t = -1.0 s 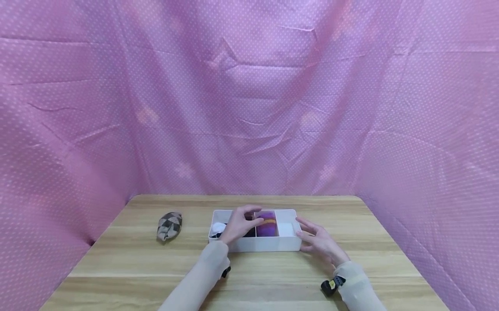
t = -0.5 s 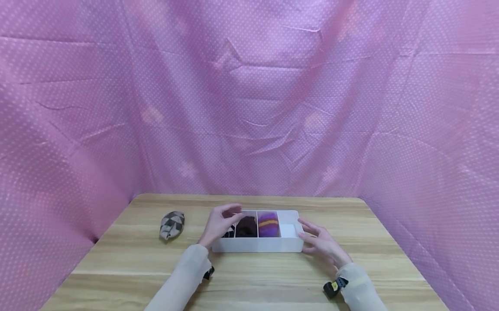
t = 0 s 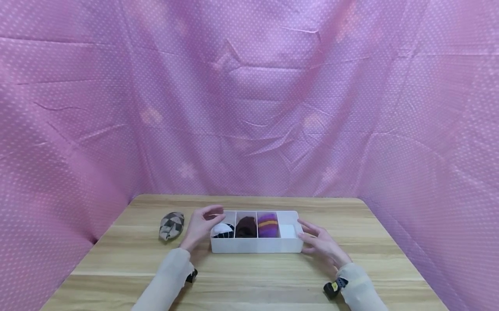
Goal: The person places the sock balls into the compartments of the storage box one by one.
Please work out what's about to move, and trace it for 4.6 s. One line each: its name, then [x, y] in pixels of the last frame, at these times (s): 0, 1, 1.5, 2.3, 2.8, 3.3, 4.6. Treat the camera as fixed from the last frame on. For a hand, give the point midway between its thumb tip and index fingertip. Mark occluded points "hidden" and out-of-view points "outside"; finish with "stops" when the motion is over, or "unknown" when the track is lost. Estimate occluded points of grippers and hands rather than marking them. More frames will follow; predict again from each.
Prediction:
brown checkered sock ball: [172, 226] [172, 226] [172, 226] [172, 226] [173, 220] [173, 225] [188, 221]
left hand: [221, 211] [195, 214] [182, 209] [172, 206] [177, 211] [177, 216] [190, 209]

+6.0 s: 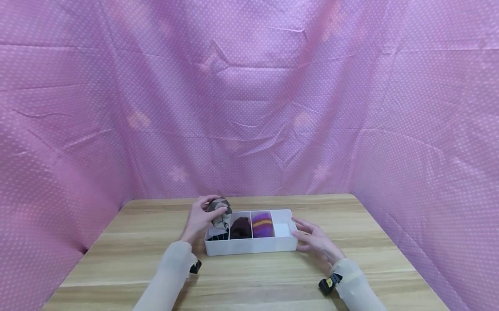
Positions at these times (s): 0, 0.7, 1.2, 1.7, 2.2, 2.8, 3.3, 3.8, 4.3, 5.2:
brown checkered sock ball: [219, 213] [238, 216] [247, 217] [258, 219] [270, 219] [283, 221] [285, 222] [285, 224] stops
left hand: [220, 202] [240, 206] [248, 207] [259, 208] [271, 208] [285, 210] [287, 212] [287, 214] [285, 218] [266, 217]

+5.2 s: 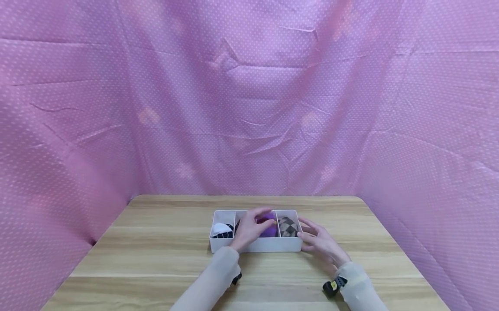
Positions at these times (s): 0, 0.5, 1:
left hand: [270, 214] [242, 215] [221, 210]

